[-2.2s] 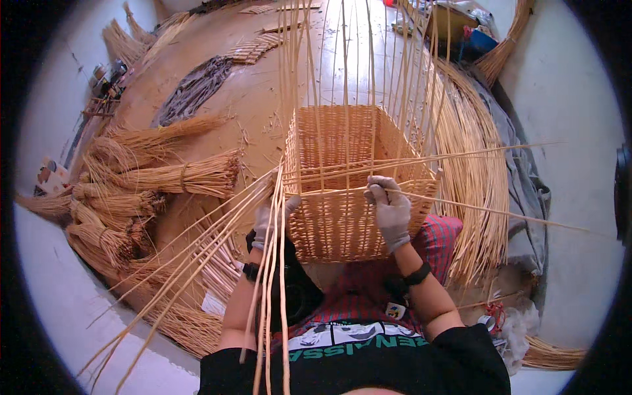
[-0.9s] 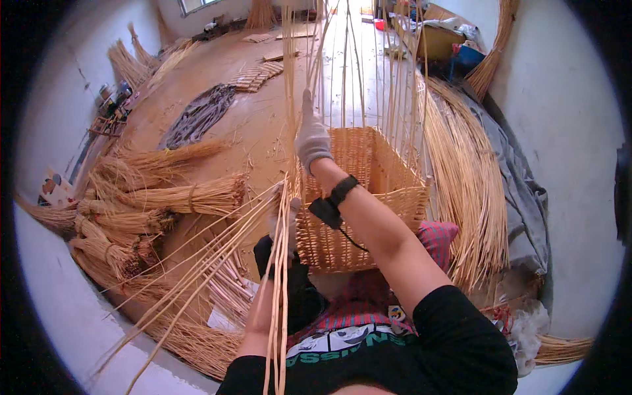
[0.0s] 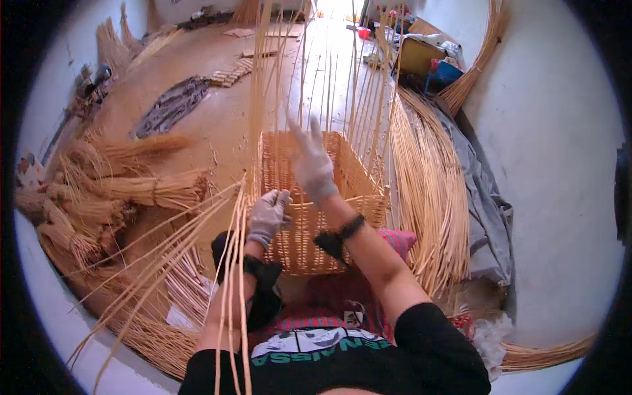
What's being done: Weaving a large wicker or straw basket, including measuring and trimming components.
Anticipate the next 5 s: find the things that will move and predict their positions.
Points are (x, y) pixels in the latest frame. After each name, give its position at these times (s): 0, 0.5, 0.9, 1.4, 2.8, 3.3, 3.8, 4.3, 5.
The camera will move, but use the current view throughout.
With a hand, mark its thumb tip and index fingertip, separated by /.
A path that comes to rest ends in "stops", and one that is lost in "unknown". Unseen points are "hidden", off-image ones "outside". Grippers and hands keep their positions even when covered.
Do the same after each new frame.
square wicker basket: (311, 202) (311, 201) (325, 199) (311, 203) (311, 201) (304, 200) (306, 197) (311, 198) (317, 203)
left hand: (287, 192)/(288, 201) (329, 194)/(323, 192) (338, 198)/(329, 180) (352, 225)/(362, 205) (259, 230)/(268, 203) (261, 219)/(271, 204) (301, 205)/(298, 197) (309, 202)/(306, 194) (348, 204)/(345, 203)
right hand: (305, 146)/(307, 124) (367, 195)/(367, 192) (398, 194)/(402, 187) (392, 196)/(387, 193) (316, 178)/(320, 171) (333, 204)/(337, 193) (338, 202)/(344, 198) (378, 212)/(380, 204) (377, 221)/(384, 210)

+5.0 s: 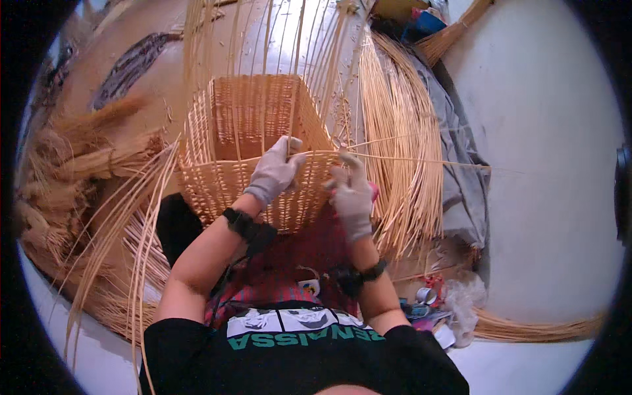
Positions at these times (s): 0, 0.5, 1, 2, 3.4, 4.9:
square wicker basket: (259, 156) (254, 155) (254, 155) (240, 150) (246, 160) (251, 154)
left hand: (300, 155)/(297, 154) (157, 210)/(152, 198) (125, 159)/(130, 145) (202, 169)/(193, 167) (197, 162)/(203, 166) (274, 148)/(268, 152)
right hand: (335, 175)/(344, 162) (198, 236)/(189, 218) (204, 241)/(207, 237) (261, 175)/(261, 165) (252, 157)/(247, 157) (310, 122)/(317, 107)

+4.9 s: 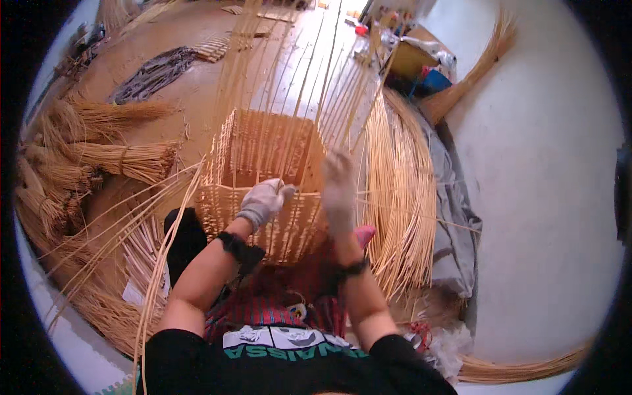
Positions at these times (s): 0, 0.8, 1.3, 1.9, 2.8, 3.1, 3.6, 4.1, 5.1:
left hand: (289, 184)/(282, 187) (334, 191)/(327, 197) (333, 209)/(325, 188) (362, 167)/(375, 148) (200, 210)/(196, 190) (201, 209)/(193, 187) (205, 206)/(194, 190) (229, 191)/(226, 171) (263, 210)/(279, 194)
right hand: (325, 166)/(333, 153) (378, 150)/(384, 136) (335, 217)/(340, 199) (335, 191)/(346, 191) (220, 140)/(232, 130) (213, 139)/(210, 147) (267, 182)/(256, 174) (281, 201)/(284, 195) (310, 195)/(330, 169)

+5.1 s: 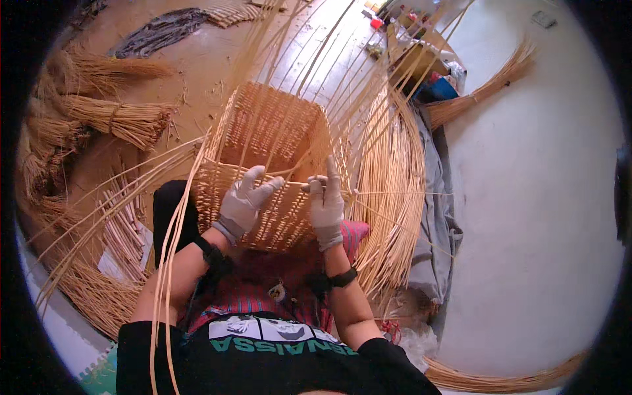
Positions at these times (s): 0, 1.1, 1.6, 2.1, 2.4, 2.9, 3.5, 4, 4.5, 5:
square wicker basket: (272, 171) (276, 173) (272, 172) (236, 164) (238, 160) (251, 163) (268, 162) (261, 160) (265, 169) (270, 168)
left hand: (259, 193)/(280, 178) (296, 197)/(322, 175) (215, 183)/(210, 170) (182, 166)/(177, 163) (183, 166)/(178, 166) (187, 192)/(183, 165) (178, 158)/(176, 144) (213, 153)/(206, 133) (207, 154)/(201, 141) (253, 158)/(237, 164)
right hand: (311, 183)/(336, 160) (364, 141)/(379, 121) (285, 216)/(282, 207) (215, 159)/(220, 154) (219, 154)/(222, 150) (171, 258)/(173, 242) (283, 166)/(266, 174) (254, 129)/(254, 123) (295, 190)/(295, 182) (282, 128)/(297, 103)

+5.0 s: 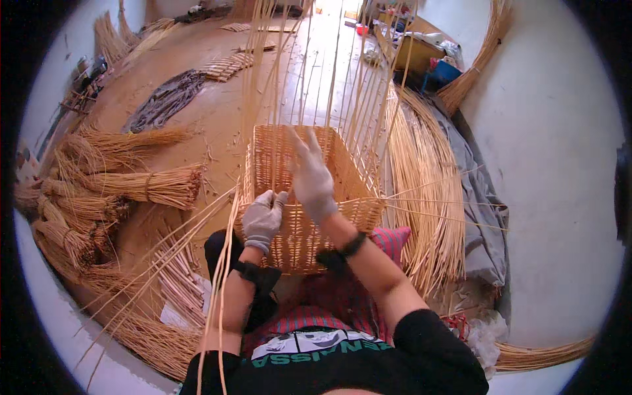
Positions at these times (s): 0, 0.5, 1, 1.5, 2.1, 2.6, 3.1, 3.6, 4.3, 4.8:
left hand: (286, 194)/(274, 203) (313, 219)/(328, 196) (358, 213)/(372, 195) (238, 221)/(235, 209) (233, 219)/(227, 212) (245, 222)/(233, 206) (255, 228)/(264, 201) (288, 225)/(302, 199) (338, 215)/(355, 192) (228, 217)/(223, 215)
right hand: (303, 162)/(308, 138) (348, 157)/(347, 143) (392, 189)/(396, 183) (279, 199)/(277, 181) (250, 164)/(242, 172) (271, 189)/(262, 188) (293, 177)/(292, 166) (329, 179)/(328, 156) (416, 210)/(419, 200) (329, 226)/(328, 209)

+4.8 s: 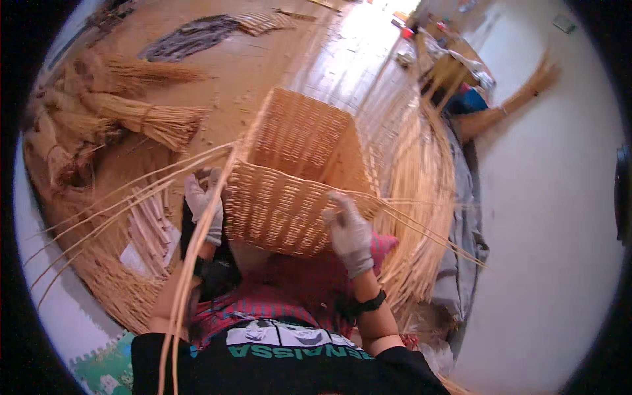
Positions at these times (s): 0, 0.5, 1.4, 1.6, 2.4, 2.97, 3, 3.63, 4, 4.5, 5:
square wicker basket: (299, 176) (305, 172) (299, 170) (298, 173) (304, 177) (308, 176) (310, 175) (317, 179) (306, 179) stops
left hand: (218, 171)/(214, 168) (223, 185)/(214, 175) (230, 149)/(239, 141) (240, 152)/(236, 142) (283, 162)/(274, 163) (323, 199)/(342, 182) (327, 198)/(348, 182) (325, 206)/(333, 190) (223, 166)/(216, 158) (244, 196)/(258, 175) (256, 182)/(268, 163)
right hand: (325, 213)/(329, 195) (207, 217)/(196, 200) (286, 131)/(316, 96) (267, 109)/(272, 64) (317, 137)/(331, 112) (390, 188)/(403, 178) (398, 196)/(410, 189) (411, 199)/(415, 190) (256, 221)/(247, 211) (306, 173)/(298, 171) (333, 174)/(346, 159)

